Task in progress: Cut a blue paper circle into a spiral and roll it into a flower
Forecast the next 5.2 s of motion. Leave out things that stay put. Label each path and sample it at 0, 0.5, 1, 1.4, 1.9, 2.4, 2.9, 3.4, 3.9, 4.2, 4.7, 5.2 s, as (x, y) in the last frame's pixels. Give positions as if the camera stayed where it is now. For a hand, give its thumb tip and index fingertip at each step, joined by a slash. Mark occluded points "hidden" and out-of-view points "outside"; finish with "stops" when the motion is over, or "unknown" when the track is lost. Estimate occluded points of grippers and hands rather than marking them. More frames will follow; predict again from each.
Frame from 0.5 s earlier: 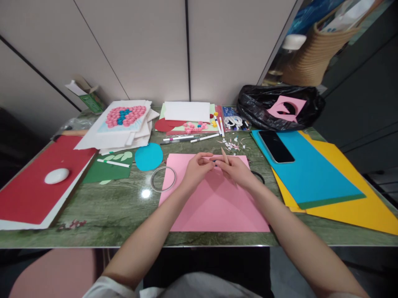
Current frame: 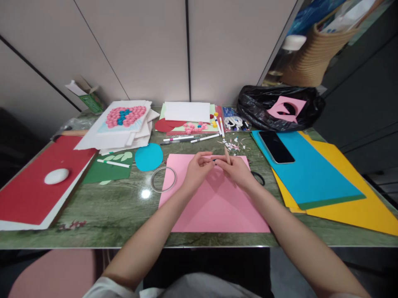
right hand: (216, 161)/(210, 160) (216, 159)/(217, 161) (217, 162)/(218, 164) (216, 163)/(217, 164) (217, 163)/(216, 160) (216, 163)/(217, 163) stops

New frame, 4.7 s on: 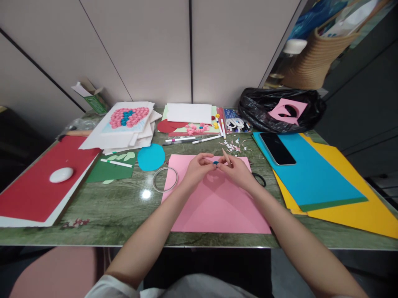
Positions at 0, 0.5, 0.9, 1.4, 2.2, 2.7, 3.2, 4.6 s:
right hand: (218, 165)/(219, 166) (217, 165)/(218, 167) (219, 164)/(219, 165) (219, 165)/(221, 166) (217, 164)/(220, 167) (218, 162)/(219, 163) (219, 164)/(220, 166) (224, 156)/(223, 160)

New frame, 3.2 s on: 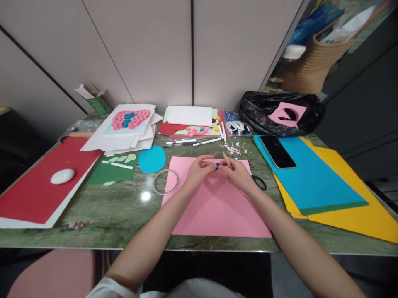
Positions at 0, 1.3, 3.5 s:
small blue rolled paper flower: (218, 166) hidden (204, 114)
right hand: (219, 166)/(221, 169) (224, 158)/(224, 162) (220, 163)/(218, 162)

